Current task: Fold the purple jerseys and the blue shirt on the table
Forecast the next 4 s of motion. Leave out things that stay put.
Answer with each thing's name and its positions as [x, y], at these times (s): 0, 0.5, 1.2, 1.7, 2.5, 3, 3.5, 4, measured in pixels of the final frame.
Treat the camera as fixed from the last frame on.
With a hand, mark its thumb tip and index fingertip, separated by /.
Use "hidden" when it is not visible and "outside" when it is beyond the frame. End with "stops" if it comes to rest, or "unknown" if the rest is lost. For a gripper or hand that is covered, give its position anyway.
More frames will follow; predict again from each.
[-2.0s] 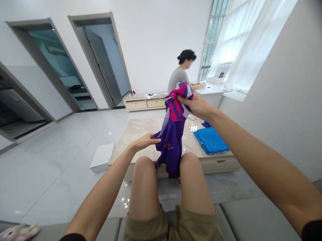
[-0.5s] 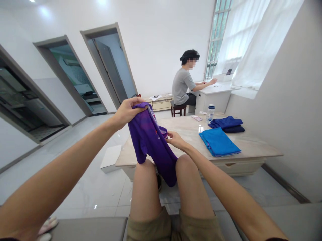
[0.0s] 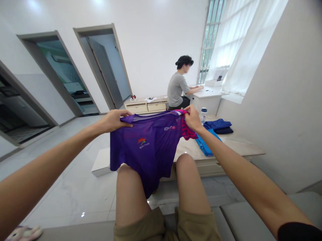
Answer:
purple jersey with pink patterned sleeve: [150, 146] [159, 134] [157, 138] [161, 127] [165, 142] [163, 146] [158, 133] [158, 133]
left hand: [135, 125]/[132, 119] [131, 121]/[128, 121] [134, 122]/[124, 119] [118, 94]/[112, 103] [137, 144]/[139, 146] [142, 119]/[141, 118] [150, 148]/[148, 143] [141, 154]/[141, 155]
right hand: [183, 112]/[183, 112] [188, 99]/[188, 97] [201, 98]/[201, 98] [217, 84]/[215, 86] [194, 135]/[193, 136] [178, 117]/[179, 116] [170, 149]/[168, 143] [183, 149]/[181, 150]

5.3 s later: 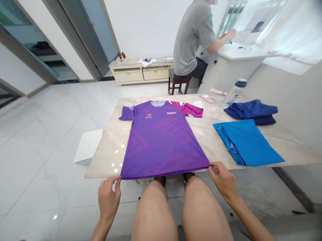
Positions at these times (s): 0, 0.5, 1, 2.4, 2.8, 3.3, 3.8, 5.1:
purple jersey with pink patterned sleeve: [162, 139] [169, 151] [164, 147] [164, 147] [164, 147] [159, 147] [155, 151] [153, 152]
left hand: [120, 179]/[120, 179] [129, 189]/[129, 191] [130, 192]/[129, 195] [143, 152]/[141, 144] [143, 152]/[142, 144] [143, 152]/[142, 144] [142, 152]/[142, 144] [123, 141]/[125, 138]
right hand: [212, 165]/[210, 164] [210, 183]/[207, 184] [209, 187]/[207, 186] [203, 134]/[202, 130] [213, 120]/[212, 120] [204, 125]/[209, 126] [208, 122]/[210, 123] [169, 140]/[167, 132]

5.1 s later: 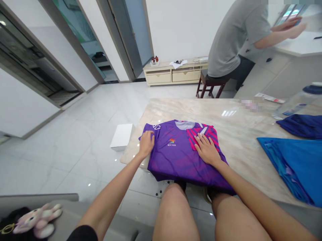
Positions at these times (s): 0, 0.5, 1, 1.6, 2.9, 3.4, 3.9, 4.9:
purple jersey with pink patterned sleeve: [184, 154] [182, 154] [181, 155] [185, 154] [187, 156] [190, 156] [193, 135] [197, 148]
left hand: [152, 137]/[154, 134] [143, 134]/[142, 136] [148, 129]/[147, 127] [172, 146]/[171, 137] [167, 134]/[161, 129] [174, 133]/[170, 129] [173, 95]/[171, 95] [165, 156]/[167, 160]
right hand: [196, 145]/[195, 137] [196, 144]/[195, 137] [196, 144]/[194, 136] [195, 144]/[194, 136] [210, 139]/[213, 130] [217, 134]/[217, 133] [226, 92]/[225, 93] [249, 169]/[244, 170]

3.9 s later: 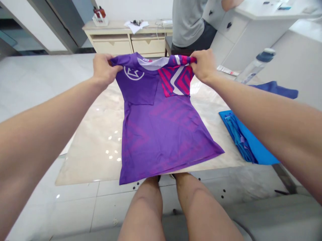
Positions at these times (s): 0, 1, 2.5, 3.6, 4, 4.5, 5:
purple jersey with pink patterned sleeve: [161, 120] [166, 135] [161, 135] [151, 143] [149, 141] stops
left hand: [123, 68]/[120, 67] [125, 159]/[130, 162] [207, 136]/[203, 141] [130, 157]/[133, 164] [113, 159]/[114, 158] [141, 125]/[141, 116] [131, 128]/[130, 130]
right hand: [191, 61]/[190, 63] [214, 146]/[209, 149] [202, 122]/[204, 130] [139, 117]/[138, 121] [146, 121]/[141, 120] [151, 160]/[144, 147] [174, 131]/[172, 126]

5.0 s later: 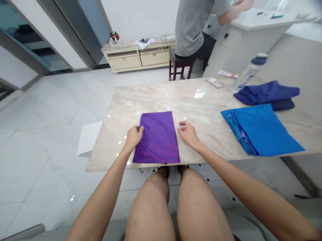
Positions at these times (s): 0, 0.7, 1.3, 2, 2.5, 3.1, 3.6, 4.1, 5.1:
purple jersey with pink patterned sleeve: [157, 138] [156, 137] [131, 160] [161, 148] [161, 144] [161, 144] [161, 147] [117, 146] [107, 151]
left hand: [143, 127]/[141, 129] [143, 127]/[141, 126] outside/[33, 109] [140, 137]/[133, 137] [155, 143]/[152, 132] [141, 145]/[137, 143] [147, 147]/[148, 149] [110, 155]/[113, 157] outside/[133, 205]
right hand: [179, 129]/[178, 124] [169, 125]/[169, 126] unknown

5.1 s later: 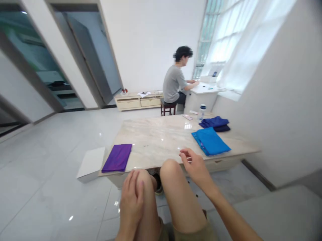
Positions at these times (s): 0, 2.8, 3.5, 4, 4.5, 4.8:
bright blue shirt: [211, 141] [164, 145] [166, 153] [167, 157] [167, 160] [166, 138]
left hand: [139, 182]/[138, 171] [174, 201]/[165, 181] [139, 166]/[141, 166] [155, 158]/[151, 153] [158, 160]/[157, 157] [158, 134]/[159, 132]
right hand: [178, 155]/[176, 153] [182, 109]/[182, 110] unknown

